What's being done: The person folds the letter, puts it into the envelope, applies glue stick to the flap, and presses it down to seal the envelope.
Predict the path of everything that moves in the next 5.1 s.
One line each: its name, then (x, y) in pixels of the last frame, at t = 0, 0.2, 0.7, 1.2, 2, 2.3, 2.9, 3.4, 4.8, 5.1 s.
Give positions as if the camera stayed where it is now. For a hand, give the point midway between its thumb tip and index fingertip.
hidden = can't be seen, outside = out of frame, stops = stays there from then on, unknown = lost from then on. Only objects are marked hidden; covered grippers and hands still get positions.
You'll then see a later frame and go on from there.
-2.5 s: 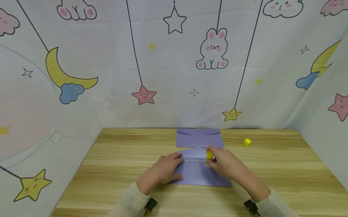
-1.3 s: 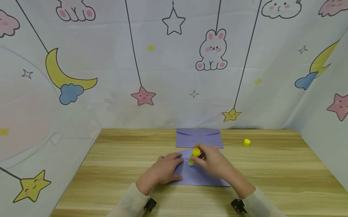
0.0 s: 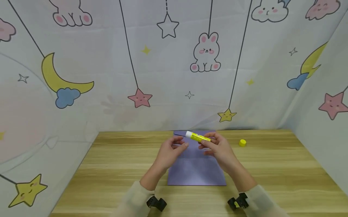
yellow glue stick: (198, 137) (196, 138) (192, 140) (188, 140) stops
right hand: (199, 139) (197, 139) (193, 142) (194, 141) (193, 141) (193, 141) (193, 143) (192, 141) (192, 143) (193, 141)

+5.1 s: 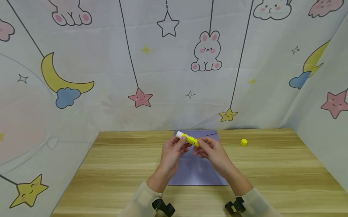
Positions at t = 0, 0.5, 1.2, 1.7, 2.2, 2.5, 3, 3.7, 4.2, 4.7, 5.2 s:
yellow glue stick: (188, 139) (188, 139) (188, 140) (187, 141) (184, 141) (182, 139) (180, 145) (181, 147) (183, 145) (186, 143) (187, 143)
yellow glue stick cap: (244, 142) (244, 142) (244, 142) (244, 142) (244, 142) (244, 141) (244, 140) (242, 142) (226, 138) (205, 139) (202, 140)
left hand: (183, 136) (184, 136) (184, 136) (184, 136) (183, 136) (182, 138) (181, 143) (181, 146) (182, 144) (186, 143) (187, 143)
right hand: (194, 140) (194, 143) (192, 144) (192, 147) (206, 137) (223, 132) (234, 136) (236, 142) (221, 136) (201, 139) (198, 139)

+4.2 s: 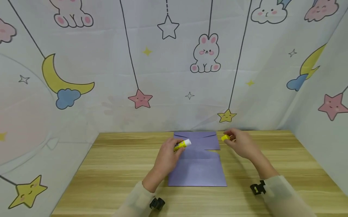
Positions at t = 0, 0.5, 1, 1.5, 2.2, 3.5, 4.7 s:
yellow glue stick: (182, 145) (185, 144) (186, 144) (188, 145) (189, 147) stops
yellow glue stick cap: (225, 138) (204, 139) (201, 140) (199, 142) (197, 144) stops
left hand: (182, 145) (185, 144) (186, 143) (187, 145) (189, 147) stops
right hand: (220, 137) (201, 139) (197, 140) (195, 142) (194, 143) (194, 146) (193, 148)

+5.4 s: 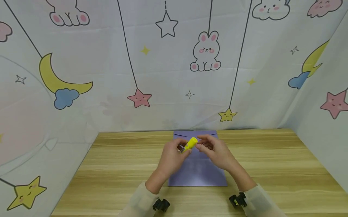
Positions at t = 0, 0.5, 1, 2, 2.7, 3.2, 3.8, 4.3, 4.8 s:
yellow glue stick: (189, 146) (188, 149) (192, 148) (198, 145) (232, 140) (243, 141) (244, 144) stops
yellow glue stick cap: (194, 142) (182, 140) (182, 142) (189, 137) (224, 134) (237, 138) stops
left hand: (187, 147) (185, 144) (186, 144) (184, 141) (176, 146) (175, 146) stops
right hand: (193, 141) (189, 146) (187, 148) (195, 144) (227, 139) (240, 141) (242, 143) (242, 143) (224, 139)

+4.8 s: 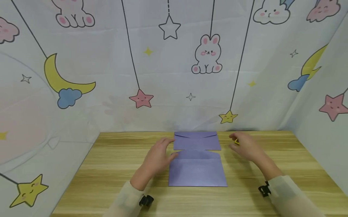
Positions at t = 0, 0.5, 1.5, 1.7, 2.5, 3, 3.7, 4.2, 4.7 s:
left hand: (173, 146) (174, 149) (174, 154) (173, 157) (174, 167) (175, 168) (184, 172) (190, 174) (192, 174)
right hand: (225, 141) (207, 150) (207, 154) (207, 157) (203, 166) (186, 166) (198, 172) (197, 173) (201, 173)

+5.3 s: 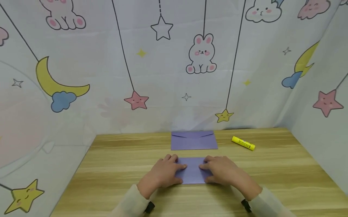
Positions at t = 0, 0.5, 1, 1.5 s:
purple envelope: (193, 171) (194, 170) (196, 165) (196, 162)
left hand: (182, 172) (173, 173) (176, 167) (176, 164)
right hand: (199, 172) (209, 171) (212, 165) (211, 163)

